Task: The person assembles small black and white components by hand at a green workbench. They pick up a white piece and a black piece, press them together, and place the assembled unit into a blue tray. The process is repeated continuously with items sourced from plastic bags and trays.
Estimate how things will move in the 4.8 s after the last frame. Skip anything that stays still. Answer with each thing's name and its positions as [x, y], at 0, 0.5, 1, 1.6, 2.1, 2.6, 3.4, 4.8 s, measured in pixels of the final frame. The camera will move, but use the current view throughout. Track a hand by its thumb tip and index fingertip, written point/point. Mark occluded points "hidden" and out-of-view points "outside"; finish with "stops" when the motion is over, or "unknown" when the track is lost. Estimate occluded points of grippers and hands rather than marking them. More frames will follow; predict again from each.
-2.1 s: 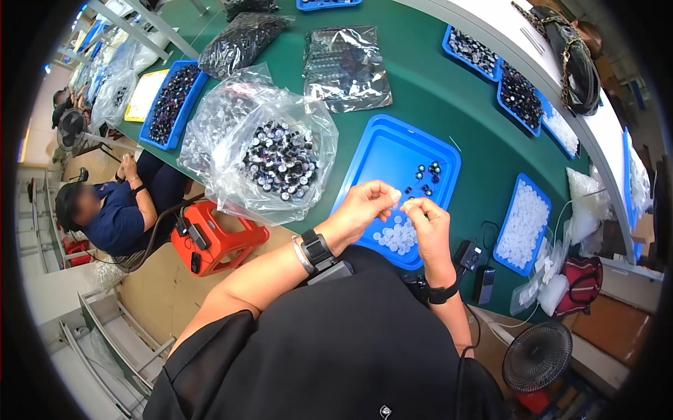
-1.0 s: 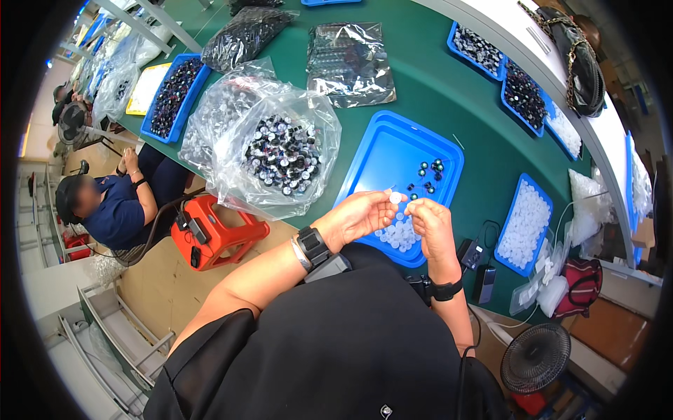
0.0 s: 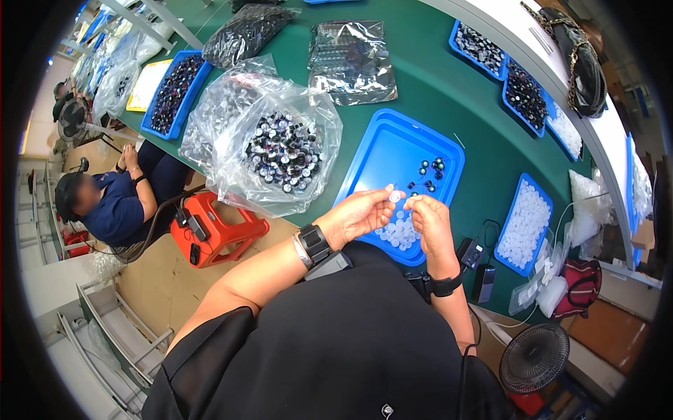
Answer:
left hand: [389, 186]/[402, 196] [388, 188]/[397, 199] [388, 189]/[393, 199] [386, 189]/[399, 199] [386, 189]/[400, 199] [387, 189]/[400, 199] [389, 191]/[393, 201] [387, 191]/[387, 200]

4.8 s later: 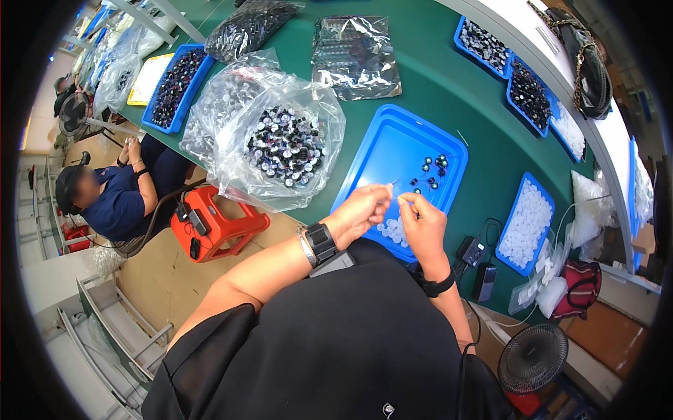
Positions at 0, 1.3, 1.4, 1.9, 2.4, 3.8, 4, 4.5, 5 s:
white translucent round cap: hidden [397, 195] [396, 194] [395, 192] [348, 182] [369, 180] [370, 183] [362, 175] [383, 186]
left hand: [390, 187]/[389, 196] [390, 188]/[398, 192] [389, 187]/[399, 191] [387, 184]/[399, 191] [340, 174]/[355, 181] [366, 176]/[374, 180] [370, 181]/[375, 183] [355, 167]/[367, 175] [376, 177]/[388, 186]
right hand: [404, 202]/[405, 200] [408, 198]/[410, 197] [409, 198]/[411, 197] [406, 199]/[410, 200] [383, 195]/[383, 188] [389, 204]/[391, 206] [386, 203]/[388, 203] [393, 193]/[395, 192] [395, 194]/[395, 191]

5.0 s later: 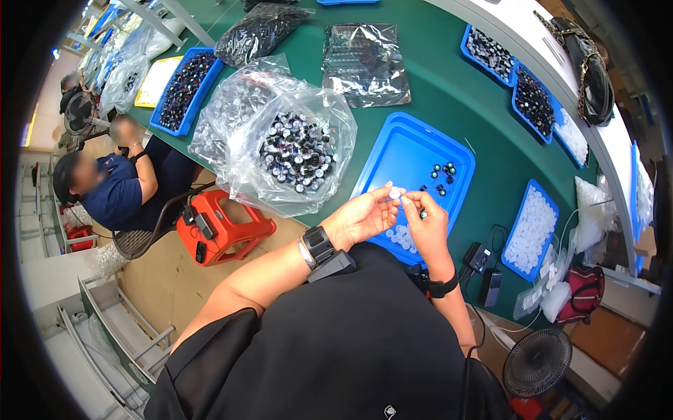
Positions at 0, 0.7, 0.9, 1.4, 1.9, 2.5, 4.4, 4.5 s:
small black component with wires: [423, 214] [423, 213] [422, 211] [419, 210] [417, 209] [415, 206] [402, 199] [403, 199]
left hand: [389, 184]/[400, 192] [394, 188]/[402, 195] [394, 187]/[400, 194] [392, 188]/[398, 193] [391, 188]/[397, 194] [394, 191]/[399, 198] [403, 201]/[405, 198] [402, 200]/[405, 199]

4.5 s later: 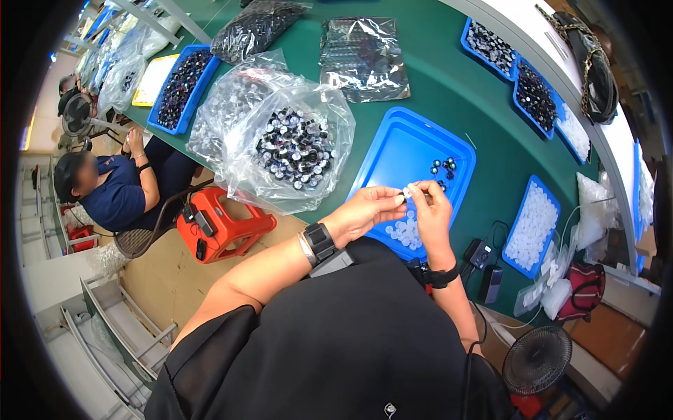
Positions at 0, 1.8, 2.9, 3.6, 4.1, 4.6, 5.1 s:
left hand: [400, 197]/[404, 195] [405, 199]/[407, 196] [401, 191]/[404, 195] [392, 190]/[402, 200] [391, 188]/[401, 197] [311, 152]/[328, 159] outside
right hand: [412, 188]/[414, 190] [414, 188]/[413, 191] [409, 184]/[407, 187] [397, 203]/[404, 194] [393, 205]/[398, 190] [411, 202]/[418, 195] [421, 202]/[424, 202]

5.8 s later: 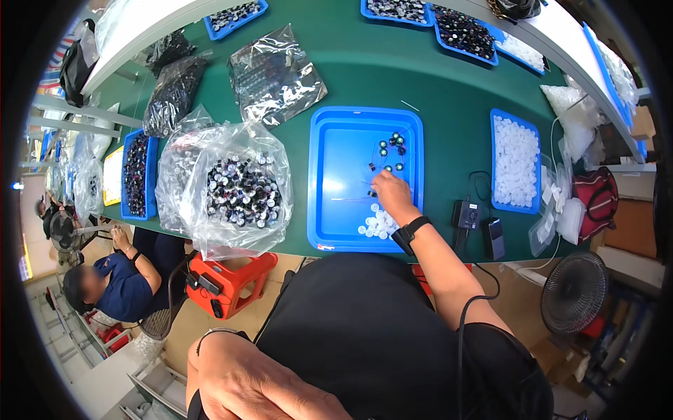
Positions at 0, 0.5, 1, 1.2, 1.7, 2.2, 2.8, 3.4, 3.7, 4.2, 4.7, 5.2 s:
white translucent round cap: hidden hidden hidden [375, 211] [351, 199] [334, 202] [343, 202] [345, 206] stops
small black component with wires: hidden [390, 203] [389, 205] [388, 207] [387, 210] [380, 213] [382, 214] [378, 215] [378, 216] [375, 216] [370, 213] [371, 210]
left hand: outside [350, 208]/[360, 216] [377, 219]/[375, 212] [374, 211]/[369, 210] [340, 195]/[353, 192] [325, 199]/[340, 196] [332, 199]/[345, 201] [335, 201]/[346, 203] stops
right hand: [377, 186]/[376, 184] [390, 189]/[391, 193] [398, 213]/[395, 214] [398, 208]/[395, 208] [369, 204]/[372, 201] [360, 207]/[362, 207] [364, 209]/[366, 209] [359, 210]/[361, 208] stops

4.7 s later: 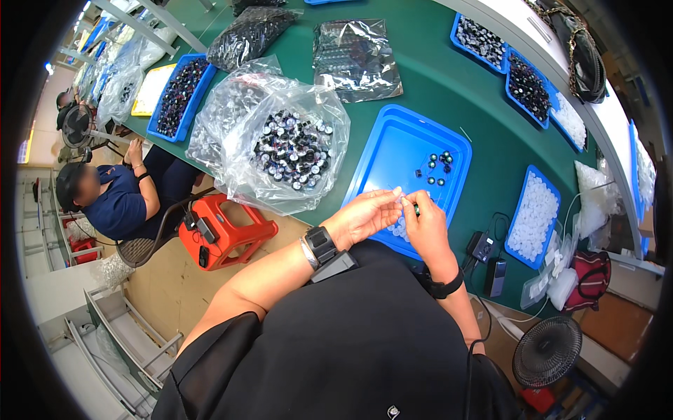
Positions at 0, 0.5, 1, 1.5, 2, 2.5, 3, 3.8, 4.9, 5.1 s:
white translucent round cap: [399, 195] [398, 196] [399, 194] [402, 200] [410, 197] [413, 197] [410, 199] [411, 198] [380, 209] [359, 191]
small black component with wires: [416, 209] [417, 208] [415, 203] [409, 200] [406, 200] [406, 200] [405, 198] [405, 198] [381, 212] [359, 194]
left hand: [393, 190]/[399, 196] [392, 189]/[398, 196] [396, 192]/[398, 196] [403, 201]/[402, 199] [408, 206]/[406, 194] [407, 200]/[408, 203] [404, 202]/[408, 202] [406, 203]/[408, 203] [383, 199]/[393, 212] [354, 180]/[368, 191]
right hand: [406, 201]/[411, 203] [406, 203]/[408, 205] [406, 200]/[406, 202] [407, 200]/[408, 194] [415, 192]/[415, 193] [417, 194]/[419, 197] [415, 194]/[414, 196] [413, 196]/[413, 198] [379, 215]/[387, 213] [389, 209]/[393, 200]

